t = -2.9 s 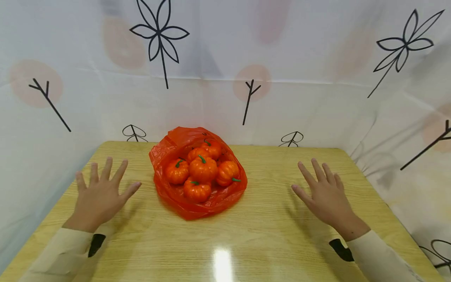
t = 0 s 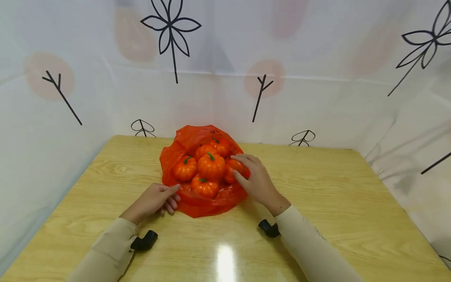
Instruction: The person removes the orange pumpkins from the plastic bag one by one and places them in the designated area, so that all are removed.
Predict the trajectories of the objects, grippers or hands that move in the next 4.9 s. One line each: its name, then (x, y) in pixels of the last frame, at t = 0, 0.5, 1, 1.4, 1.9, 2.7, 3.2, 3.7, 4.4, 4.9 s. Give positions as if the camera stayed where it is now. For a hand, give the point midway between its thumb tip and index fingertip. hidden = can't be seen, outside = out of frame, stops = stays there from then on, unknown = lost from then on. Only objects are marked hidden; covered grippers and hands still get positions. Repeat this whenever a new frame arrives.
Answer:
small orange pumpkin: (234, 171) (234, 171) (236, 172) (236, 172) (237, 172) (241, 170) (246, 170) (253, 171) (263, 168) (272, 169)
right hand: (238, 166) (241, 172) (243, 174) (243, 173) (244, 174) (248, 170) (256, 171) (263, 172) (275, 166) (283, 166)

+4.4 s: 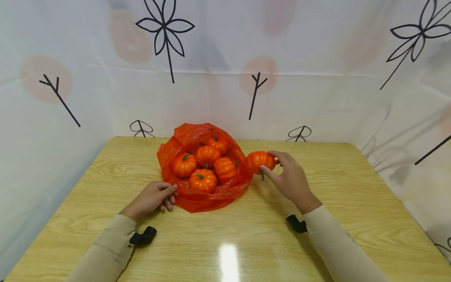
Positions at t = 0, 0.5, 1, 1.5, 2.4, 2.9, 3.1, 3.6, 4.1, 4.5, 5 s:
small orange pumpkin: (260, 163) (268, 164) (273, 169) (274, 168) (275, 167) (274, 170) stops
right hand: (272, 161) (279, 161) (286, 162) (287, 160) (288, 160) (288, 164) (288, 167) (289, 162) (288, 155) (277, 159) (259, 168)

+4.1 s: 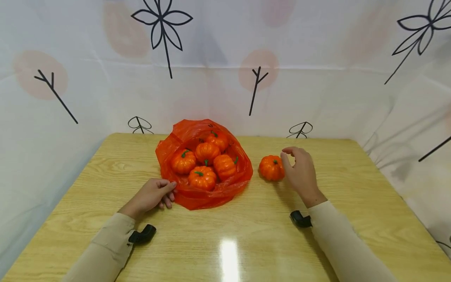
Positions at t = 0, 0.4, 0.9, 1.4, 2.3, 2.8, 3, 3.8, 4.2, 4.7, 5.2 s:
right hand: (289, 152) (277, 156) (259, 166) (244, 173) (232, 173) (230, 175) (231, 173) (231, 178) (231, 176) (231, 174) (234, 174)

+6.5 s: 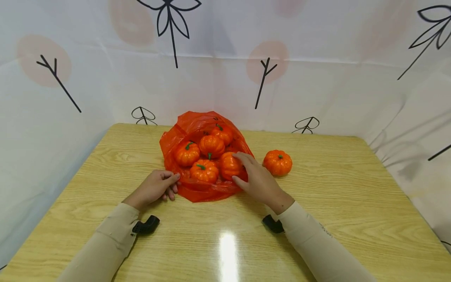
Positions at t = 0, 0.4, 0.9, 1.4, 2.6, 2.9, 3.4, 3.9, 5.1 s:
small orange pumpkin: (231, 165) (231, 166) (231, 165) (232, 165) (236, 160) (237, 158) (237, 158) (234, 160) (234, 163)
right hand: (239, 167) (239, 167) (239, 167) (239, 166) (242, 160) (243, 158) (244, 159) (241, 160) (240, 164)

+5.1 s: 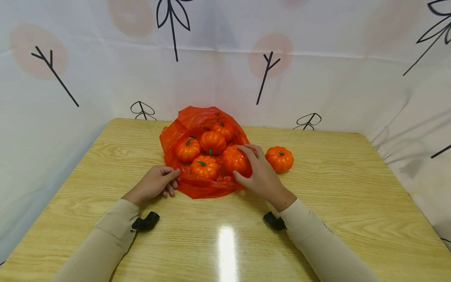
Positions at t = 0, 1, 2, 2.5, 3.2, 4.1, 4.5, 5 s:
small orange pumpkin: (235, 160) (235, 160) (227, 167) (226, 169) (224, 171) (223, 172) (222, 171) (220, 170)
right hand: (242, 160) (242, 160) (235, 168) (234, 170) (231, 172) stops

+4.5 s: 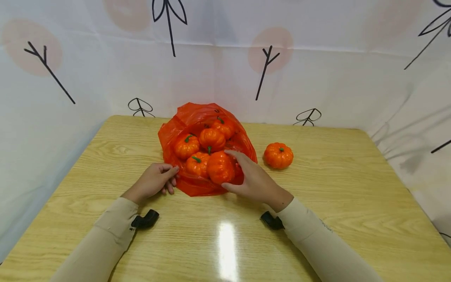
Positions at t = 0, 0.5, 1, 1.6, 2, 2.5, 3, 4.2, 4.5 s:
small orange pumpkin: (221, 168) (219, 167) (225, 162) (246, 143) (262, 132) (279, 128) (281, 132) (275, 136) (273, 136)
right hand: (229, 169) (228, 170) (232, 164) (253, 144) (270, 132) (287, 126) (291, 129) (284, 133) (283, 133)

